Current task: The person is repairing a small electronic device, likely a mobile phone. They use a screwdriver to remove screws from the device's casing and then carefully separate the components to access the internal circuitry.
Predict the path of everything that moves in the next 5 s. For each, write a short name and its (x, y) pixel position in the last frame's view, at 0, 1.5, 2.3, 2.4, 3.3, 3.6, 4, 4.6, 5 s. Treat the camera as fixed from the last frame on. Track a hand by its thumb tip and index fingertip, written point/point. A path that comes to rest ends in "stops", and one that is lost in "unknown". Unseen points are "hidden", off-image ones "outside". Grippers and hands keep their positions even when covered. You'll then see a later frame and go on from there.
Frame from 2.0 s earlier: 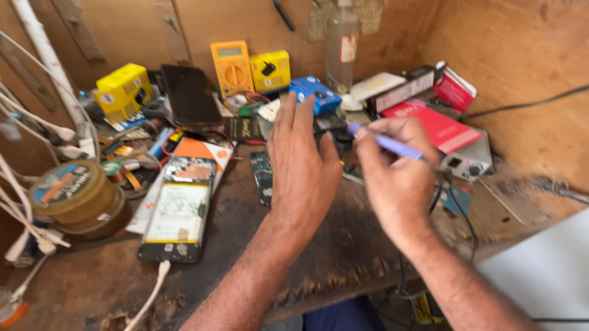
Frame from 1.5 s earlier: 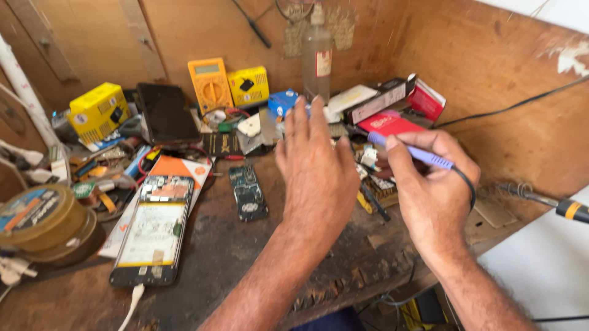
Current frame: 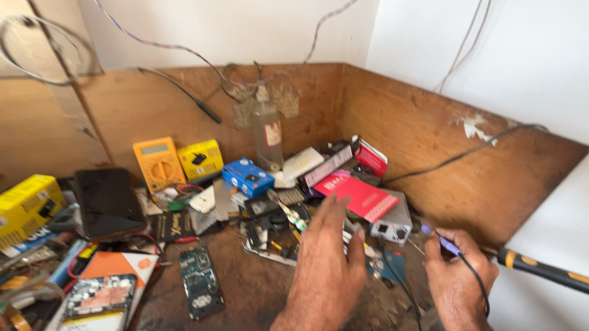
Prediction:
purple-handled soldering iron: (444, 242) hidden hidden hidden hidden hidden (418, 228) stops
small green phone circuit board: (201, 281) (201, 259) (214, 258) (213, 259) (203, 265) stops
left hand: (358, 234)/(344, 201) (225, 270)/(179, 261) (213, 260)/(204, 250) (212, 260)/(206, 249) (200, 255)/(195, 251) (203, 256)/(197, 251) (197, 256)/(193, 251) (198, 257)/(192, 249) (199, 257)/(188, 249)
right hand: (433, 235)/(440, 232) (234, 233)/(236, 239) (233, 236)/(234, 239) (233, 237)/(233, 240) (221, 243)/(224, 247) (222, 243)/(225, 247) (222, 243)/(229, 258) stops

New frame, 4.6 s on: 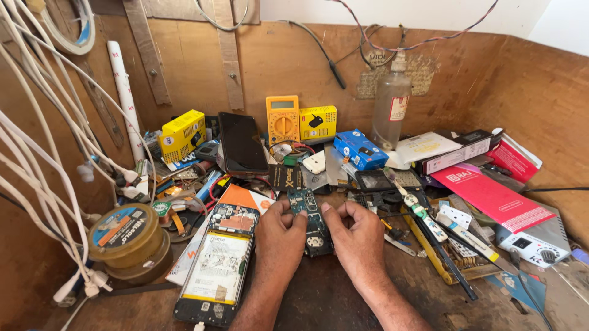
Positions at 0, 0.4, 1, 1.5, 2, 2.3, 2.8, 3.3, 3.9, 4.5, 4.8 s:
small metal shield cover: hidden hidden hidden hidden hidden hidden hidden hidden (366, 209) (353, 201) (337, 206)
right hand: (326, 206)/(332, 227) (325, 206)/(331, 225) (326, 207)/(330, 226) (327, 206)/(330, 225) (368, 206)/(370, 207) (361, 219)/(365, 216) (377, 225)/(378, 218) (374, 222)/(372, 209) (354, 214)/(359, 205) (351, 203)/(363, 207) (339, 207)/(342, 197)

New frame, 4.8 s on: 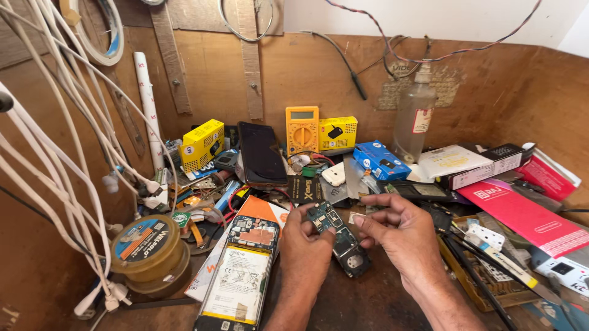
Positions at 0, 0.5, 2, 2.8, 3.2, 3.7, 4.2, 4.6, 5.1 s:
small metal shield cover: (357, 219) (341, 223) (339, 219) (334, 223) (334, 223) (333, 223) (333, 223) (333, 224) hidden
left hand: (331, 228)/(318, 207) (327, 228)/(318, 210) (331, 229)/(321, 209) (330, 221)/(319, 212) (320, 217)/(317, 209) (319, 221)/(320, 216) stops
right hand: (359, 220)/(362, 210) (349, 226)/(350, 221) (342, 220)/(343, 220) (341, 223)/(341, 218) (342, 239)/(343, 214) (332, 257)/(336, 221) (333, 259)/(331, 220) (333, 258)/(339, 218) (332, 259)/(338, 218)

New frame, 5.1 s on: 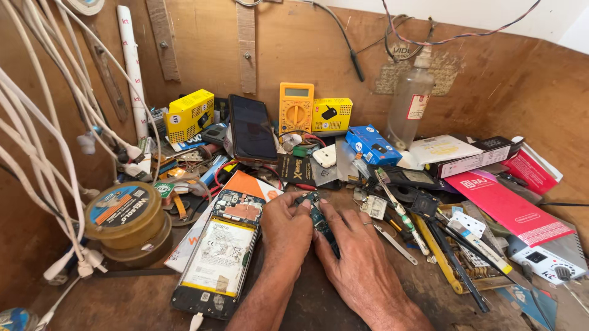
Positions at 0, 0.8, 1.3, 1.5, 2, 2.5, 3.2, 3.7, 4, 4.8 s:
small green phone circuit board: (321, 221) (322, 223) (325, 224) (326, 225) (323, 225) (322, 226) (324, 225) (325, 225) (324, 226) (334, 224)
right hand: (317, 238)/(325, 199) (321, 242)/(324, 202) (319, 240)/(330, 208) (320, 241)/(331, 211) (318, 240)/(325, 201) (319, 242)/(322, 206) (318, 242)/(330, 210) (316, 244)/(329, 198) (316, 245)/(329, 201) (342, 227)/(352, 203)

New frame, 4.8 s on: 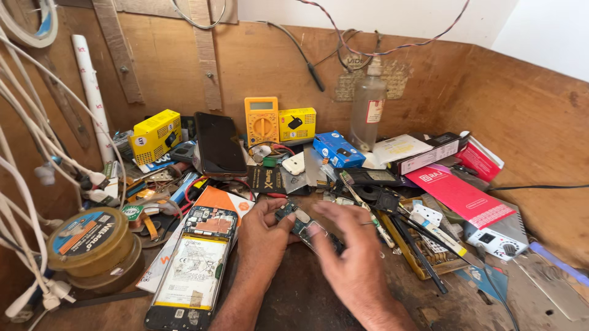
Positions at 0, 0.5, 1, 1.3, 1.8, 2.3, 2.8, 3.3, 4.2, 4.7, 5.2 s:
small green phone circuit board: (308, 229) (314, 238) (319, 235) (315, 231) (310, 230) (297, 208) (301, 205) (296, 207) (302, 221) (305, 226) (302, 216)
small metal shield cover: (302, 216) (307, 218) (314, 216) (309, 211) (301, 213) (299, 215) (297, 219) (291, 222) (308, 236) hidden hidden
larger square metal shield cover with label: (342, 207) (342, 207) (346, 200) (349, 196) (355, 203) (349, 209) (331, 211) (336, 218) (344, 230) (307, 219) (304, 218)
left hand: (293, 215)/(287, 200) (294, 210)/(289, 203) (304, 216)/(293, 197) (301, 218)/(286, 193) (308, 221)/(285, 205) (293, 209)/(298, 205) (274, 195)/(302, 192) (280, 196)/(294, 186) (292, 209)/(277, 184) (286, 204)/(285, 191) (285, 206)/(283, 193)
right hand: (314, 231)/(322, 207) (356, 219)/(351, 205) (355, 201)/(357, 200) (351, 199)/(356, 198) (358, 204)/(363, 193) (348, 210)/(350, 206) (337, 212)/(334, 202) (324, 235)/(322, 221) (352, 222)/(351, 212) (312, 225)/(315, 209) (300, 231)/(316, 212)

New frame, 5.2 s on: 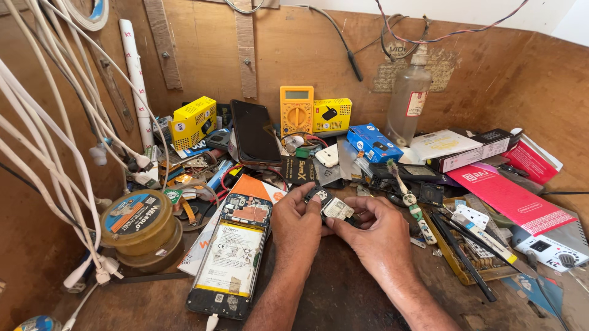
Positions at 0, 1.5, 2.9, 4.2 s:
small green phone circuit board: (333, 209) (335, 213) (345, 217) (344, 217)
left hand: (317, 197)/(315, 184) (325, 209)/(312, 184) (341, 213)/(338, 207) (342, 217)/(338, 197)
right hand: (331, 224)/(347, 205) (330, 231)/(345, 204) (354, 215)/(351, 213) (354, 216)/(351, 206)

